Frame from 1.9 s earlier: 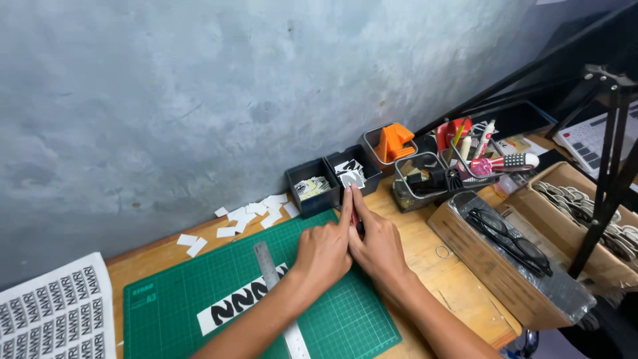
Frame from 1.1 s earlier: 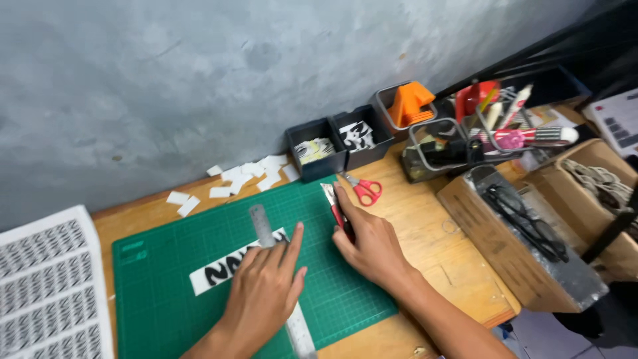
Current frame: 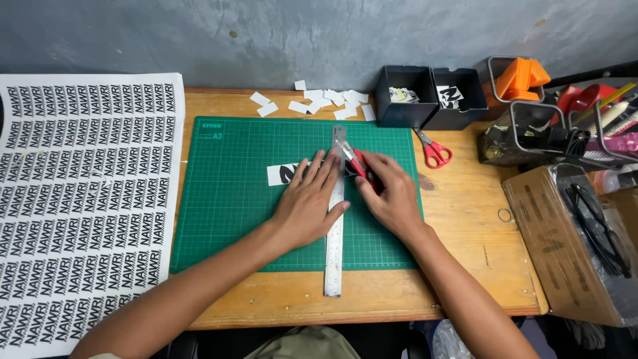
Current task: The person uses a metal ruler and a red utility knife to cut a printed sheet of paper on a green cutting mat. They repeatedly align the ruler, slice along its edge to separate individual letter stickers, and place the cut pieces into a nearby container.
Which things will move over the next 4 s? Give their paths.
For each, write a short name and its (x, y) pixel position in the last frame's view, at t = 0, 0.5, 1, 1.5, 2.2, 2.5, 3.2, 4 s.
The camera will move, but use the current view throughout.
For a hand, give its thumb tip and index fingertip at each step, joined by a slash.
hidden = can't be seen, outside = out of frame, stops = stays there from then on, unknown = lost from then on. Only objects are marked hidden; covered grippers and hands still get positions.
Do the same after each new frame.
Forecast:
metal ruler: (336, 207) (335, 207) (336, 200) (336, 192) stops
red utility knife: (357, 166) (359, 174) (361, 174) (361, 175) (369, 154) stops
right hand: (357, 179)/(359, 151) (358, 187)/(358, 162) (361, 188)/(362, 163) (362, 188)/(363, 164) (364, 168)/(367, 146) stops

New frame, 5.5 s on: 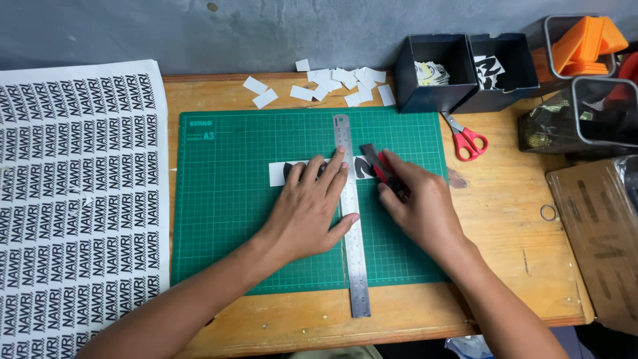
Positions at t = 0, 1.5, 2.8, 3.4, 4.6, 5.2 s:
red utility knife: (384, 173) (363, 179) (387, 203) (427, 176) (501, 123) (392, 181)
paper strip with black N letters: (322, 171) (319, 170) (309, 170) stops
square N letter sticker: (365, 168) (365, 168) (377, 176) (419, 133) (506, 60) hidden
left hand: (357, 217)/(345, 168) (354, 219)/(345, 170) (355, 212)/(366, 175) (369, 212)/(410, 148) (451, 142)/(500, 71) (340, 236)/(331, 180)
right hand: (384, 188)/(386, 152) (373, 204)/(365, 161) (391, 221)/(384, 186) (428, 189)/(422, 145) (494, 140)/(509, 89) (378, 205)/(399, 152)

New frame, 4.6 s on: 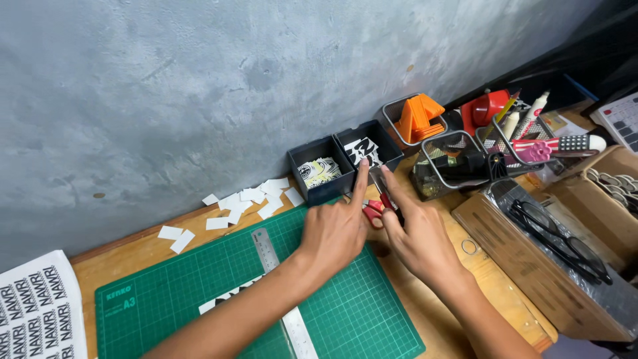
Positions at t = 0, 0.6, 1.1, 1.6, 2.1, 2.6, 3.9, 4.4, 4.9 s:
metal ruler: (286, 304) (286, 304) (289, 319) (275, 320) (289, 313) (274, 318) (283, 304) (282, 295) (283, 284)
red utility knife: (386, 197) (324, 277) (293, 287) (289, 260) (301, 252) (307, 255) (327, 251) stops
paper strip with black N letters: (237, 298) (241, 301) (245, 298) (243, 299) (244, 300) (265, 295) (277, 292) stops
left hand: (358, 224)/(365, 161) outside/(259, 305) (295, 358)/(268, 306) (282, 353)/(257, 297) (304, 342)/(277, 289) (302, 347)/(264, 291) (288, 330)/(277, 282) (290, 316)/(275, 271) (286, 303)/(274, 258)
right hand: (386, 213)/(380, 170) (320, 305)/(319, 248) (283, 319)/(289, 256) (274, 290)/(288, 233) (285, 284)/(301, 227) (295, 281)/(306, 228) (330, 277)/(322, 226) (323, 278)/(319, 225) (329, 273)/(323, 226)

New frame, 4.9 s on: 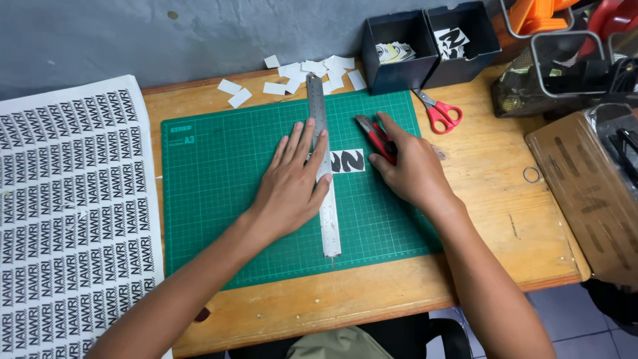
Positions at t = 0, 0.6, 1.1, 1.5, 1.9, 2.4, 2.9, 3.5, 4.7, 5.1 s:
metal ruler: (324, 168) (329, 179) stops
red utility knife: (377, 139) (383, 139) (377, 140) (375, 139) (374, 139) (375, 138) (373, 139) (388, 128) (375, 131) (375, 131)
left hand: (328, 176)/(325, 133) (349, 212)/(333, 150) (353, 216)/(338, 152) (354, 217)/(339, 152) (354, 216)/(339, 152) (351, 216)/(337, 153) (350, 215)/(332, 152) (341, 208)/(330, 148) (351, 215)/(335, 145) (349, 215)/(333, 150)
right hand: (376, 161)/(381, 114) (375, 154)/(383, 111) (365, 166)/(378, 105) (367, 166)/(374, 94) (368, 170)/(375, 92) (367, 171)/(377, 90) (368, 169)/(377, 89) (380, 142)/(395, 88) (353, 156)/(382, 96) (352, 155)/(382, 94)

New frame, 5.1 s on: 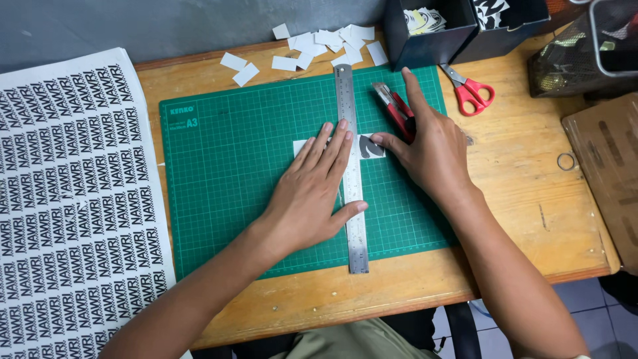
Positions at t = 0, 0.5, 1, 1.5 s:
right hand: (370, 138)/(407, 69) (353, 144)/(398, 70) (393, 120)/(423, 59) (389, 124)/(409, 65)

